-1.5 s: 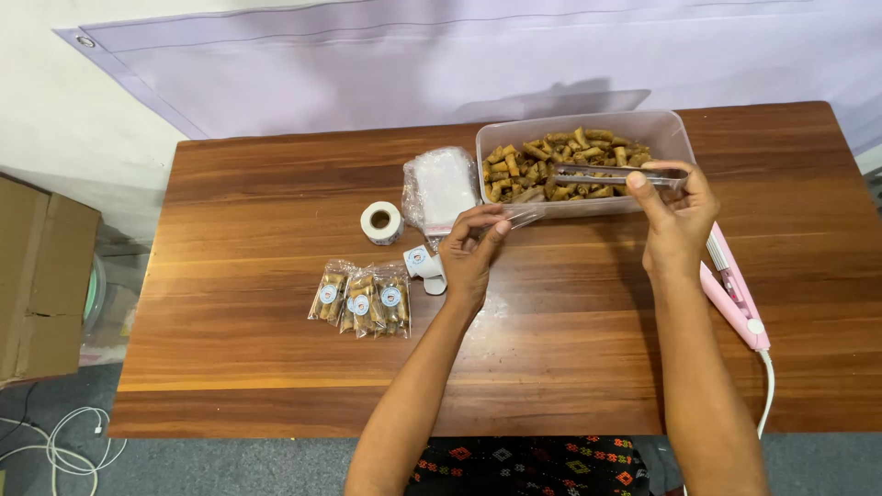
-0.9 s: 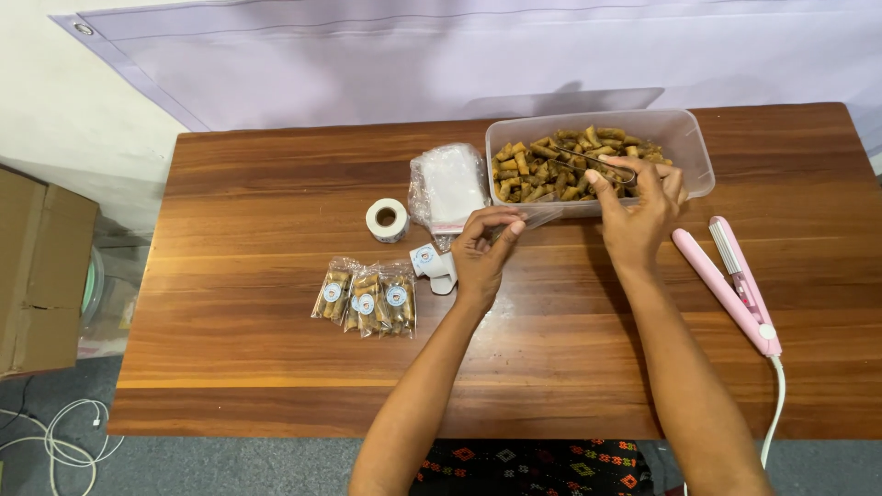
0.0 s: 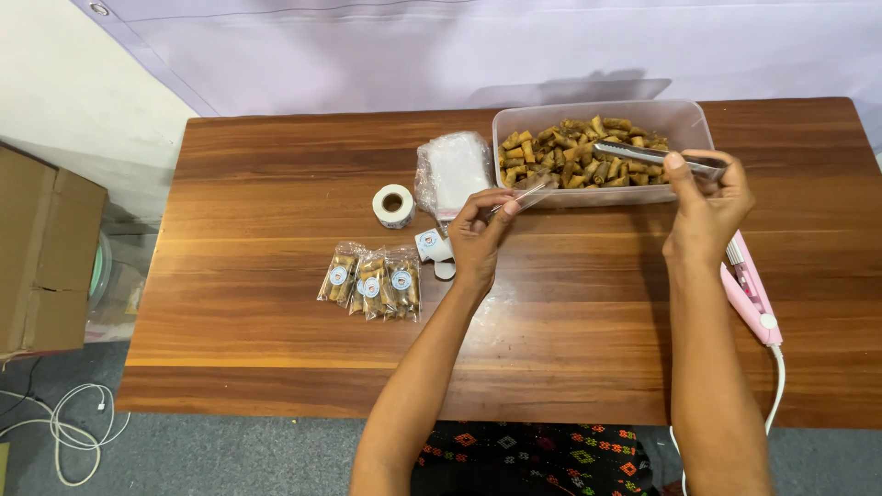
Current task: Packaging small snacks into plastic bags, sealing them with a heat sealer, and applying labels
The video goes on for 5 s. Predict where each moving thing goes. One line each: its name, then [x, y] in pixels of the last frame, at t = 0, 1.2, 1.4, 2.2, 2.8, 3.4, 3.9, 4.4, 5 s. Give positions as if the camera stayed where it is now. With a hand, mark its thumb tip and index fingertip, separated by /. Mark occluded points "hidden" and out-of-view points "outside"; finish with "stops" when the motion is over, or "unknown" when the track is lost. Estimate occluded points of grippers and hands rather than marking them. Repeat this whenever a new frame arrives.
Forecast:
metal tongs: [659, 157] [648, 180] [631, 185] [616, 196] [598, 200] [609, 196] [604, 199] [667, 180] [649, 169]
small clear plastic bag: [528, 194] [538, 207] [532, 200] [538, 209] [545, 208] [543, 207] [545, 209] [543, 206] [536, 199]
fried snack roll: [586, 152] [576, 175] [561, 179] [532, 202] [523, 220] [520, 222] hidden hidden hidden
left hand: [515, 206]/[508, 200] [529, 217]/[525, 210] [524, 216]/[515, 202] [531, 225]/[515, 194] [509, 208]/[521, 188] [508, 210]/[517, 193] [534, 220]/[530, 201] [530, 215]/[524, 205] [519, 208]/[516, 200]
right hand: [671, 154]/[691, 157] [667, 178]/[681, 181] [647, 184]/[664, 185] [624, 197]/[648, 187] [608, 201]/[631, 183] [621, 195]/[643, 186] [615, 200]/[634, 188] [686, 181]/[706, 174] [656, 169]/[680, 164]

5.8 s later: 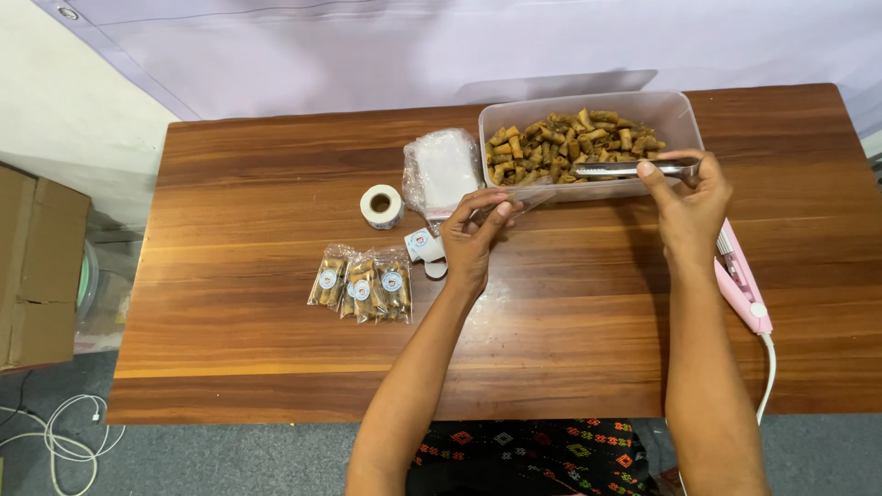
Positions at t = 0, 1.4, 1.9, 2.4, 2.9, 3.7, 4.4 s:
metal tongs: [634, 168] [643, 164] [591, 185] [586, 196] stops
small clear plastic bag: [524, 198] [519, 191] [509, 188] [514, 200] [516, 201] [525, 208] [534, 216]
fried snack roll: hidden [566, 156] [515, 183] [515, 197] [514, 197] hidden hidden
left hand: [508, 205]/[504, 197] [503, 207]/[499, 190] [488, 200]/[479, 181] [490, 204]/[481, 179] [484, 198]/[473, 167] [494, 199]/[481, 178] [516, 213]/[497, 181]
right hand: [638, 161]/[665, 153] [663, 163]/[677, 172] [606, 183]/[627, 181] [594, 195]/[624, 187] stops

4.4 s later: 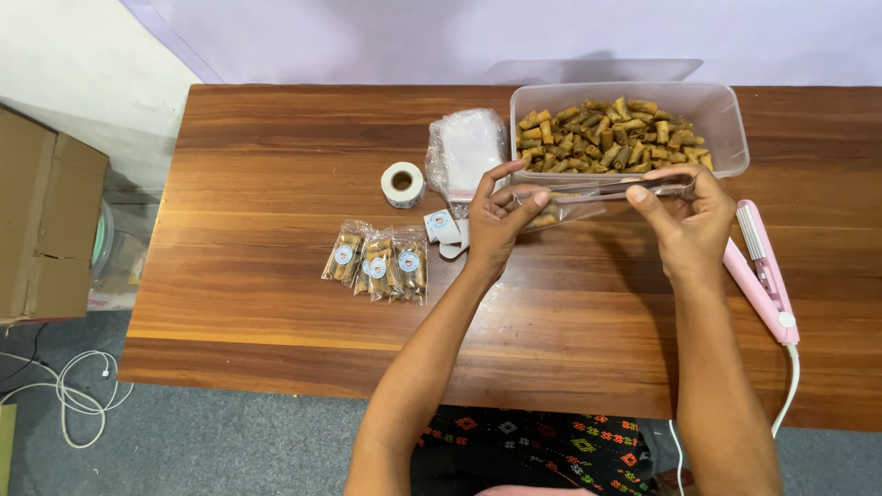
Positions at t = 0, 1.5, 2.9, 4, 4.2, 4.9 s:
metal tongs: [620, 189] [617, 181] [628, 186] [623, 160] [604, 161] [668, 162]
small clear plastic bag: [562, 204] [554, 184] [561, 193] [520, 174] [516, 173] [533, 174]
left hand: [544, 199]/[526, 165] [548, 196]/[525, 156] [561, 202]/[551, 182] [505, 180]/[494, 165] [505, 181]/[494, 167] [519, 187]/[509, 169]
right hand: [632, 185]/[653, 179] [628, 181]/[651, 172] [645, 177]/[666, 168] [613, 168]/[643, 158] [602, 166]/[627, 160] [680, 159]/[704, 161]

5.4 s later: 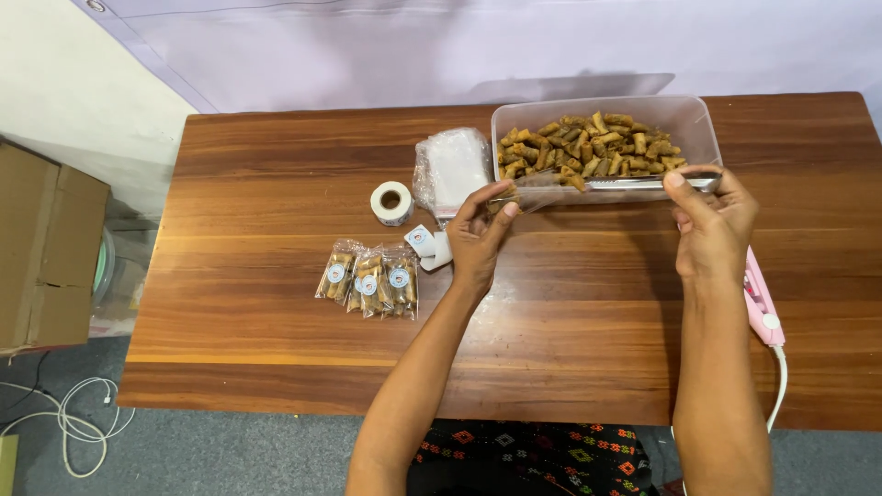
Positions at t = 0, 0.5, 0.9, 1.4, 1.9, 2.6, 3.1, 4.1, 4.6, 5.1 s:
metal tongs: [650, 182] [643, 189] [648, 193] [641, 201] [632, 197] [637, 192] [621, 201] [601, 202] [622, 199] [618, 197]
small clear plastic bag: [528, 194] [528, 201] [529, 206] [530, 210] [539, 217] [535, 204] [528, 206] [530, 200] [530, 204] [537, 207]
fried snack roll: [575, 180] [569, 192] [574, 200] [568, 208] [546, 214] [530, 207] [537, 210] hidden hidden hidden
left hand: [513, 207]/[504, 184] [520, 211]/[513, 188] [526, 214]/[520, 191] [526, 214]/[518, 187] [534, 221]/[527, 187] [526, 216]/[513, 184] [519, 211]/[505, 182] [526, 215]/[511, 190] [522, 213]/[512, 187] [529, 217]/[516, 183]
right hand: [668, 177]/[685, 175] [657, 182]/[675, 180] [662, 183]/[680, 184] [653, 190]/[669, 184] [646, 188]/[663, 182] [650, 184]/[672, 185] [634, 193]/[654, 183] [612, 191]/[631, 194] [634, 187]/[652, 188] [629, 189]/[649, 187]

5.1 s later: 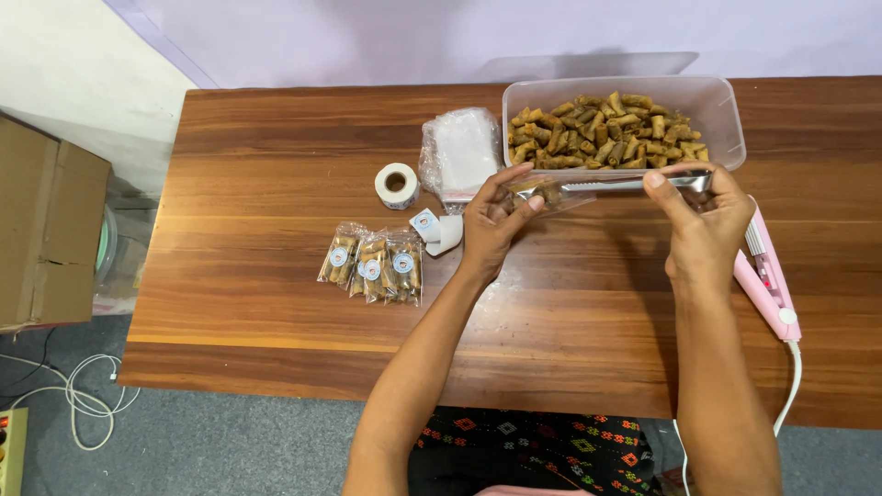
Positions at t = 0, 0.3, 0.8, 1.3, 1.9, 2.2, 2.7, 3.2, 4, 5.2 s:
metal tongs: [635, 183] [638, 182] [635, 182] [645, 179] [686, 156] [652, 162] [601, 138] [600, 136] [620, 139] [661, 175]
small clear plastic bag: [549, 193] [552, 194] [553, 192] [549, 193] [531, 181] [524, 180] [524, 181] [527, 181] [524, 184] [534, 190]
fried snack roll: hidden hidden hidden hidden hidden hidden hidden hidden [558, 138] [584, 164]
left hand: [540, 203]/[527, 167] [537, 202]/[534, 172] [543, 204]/[532, 167] [542, 204]/[535, 177] [524, 192]/[512, 168] [521, 187]/[506, 164] [517, 187]/[505, 165] [518, 187]/[506, 166] [515, 187]/[503, 166] [532, 205]/[520, 171]
right hand: [648, 175]/[669, 173] [651, 173]/[673, 170] [648, 173]/[669, 169] [660, 171]/[679, 167] [702, 156]/[730, 154] [652, 162]/[684, 156] [592, 133]/[628, 131] [595, 138]/[627, 136] [620, 133]/[648, 133] [683, 171]/[706, 175]

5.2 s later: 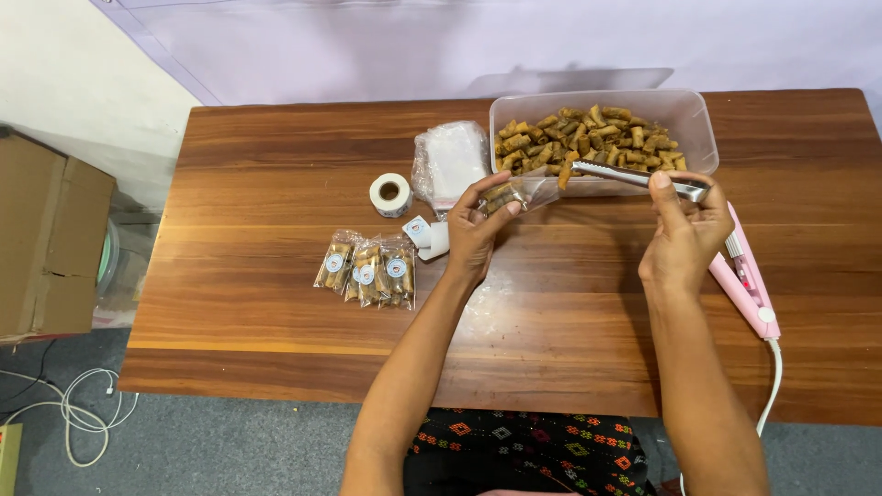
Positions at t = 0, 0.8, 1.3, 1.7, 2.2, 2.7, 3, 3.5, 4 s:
metal tongs: [638, 179] [630, 188] [617, 198] [621, 194] [608, 199] [607, 197] [598, 202] [634, 173] [632, 159]
small clear plastic bag: [520, 194] [517, 196] [532, 209] [530, 206] [527, 217] stops
fried snack roll: [566, 169] [555, 189] [545, 210] [546, 205] [540, 217] hidden hidden hidden hidden
left hand: [518, 208]/[506, 177] [521, 207]/[504, 170] [535, 219]/[520, 175] [533, 221]/[511, 171] [539, 226]/[523, 190] [534, 219]/[530, 198] [539, 223]/[534, 199] [527, 209]/[521, 190] [531, 208]/[520, 189]
right hand: [657, 175]/[679, 178] [646, 181]/[666, 181] [626, 189]/[643, 186] [637, 185]/[657, 181] [619, 191]/[639, 184] [620, 191]/[639, 184] [608, 194]/[627, 187] [651, 174]/[673, 167] [623, 165]/[651, 161]

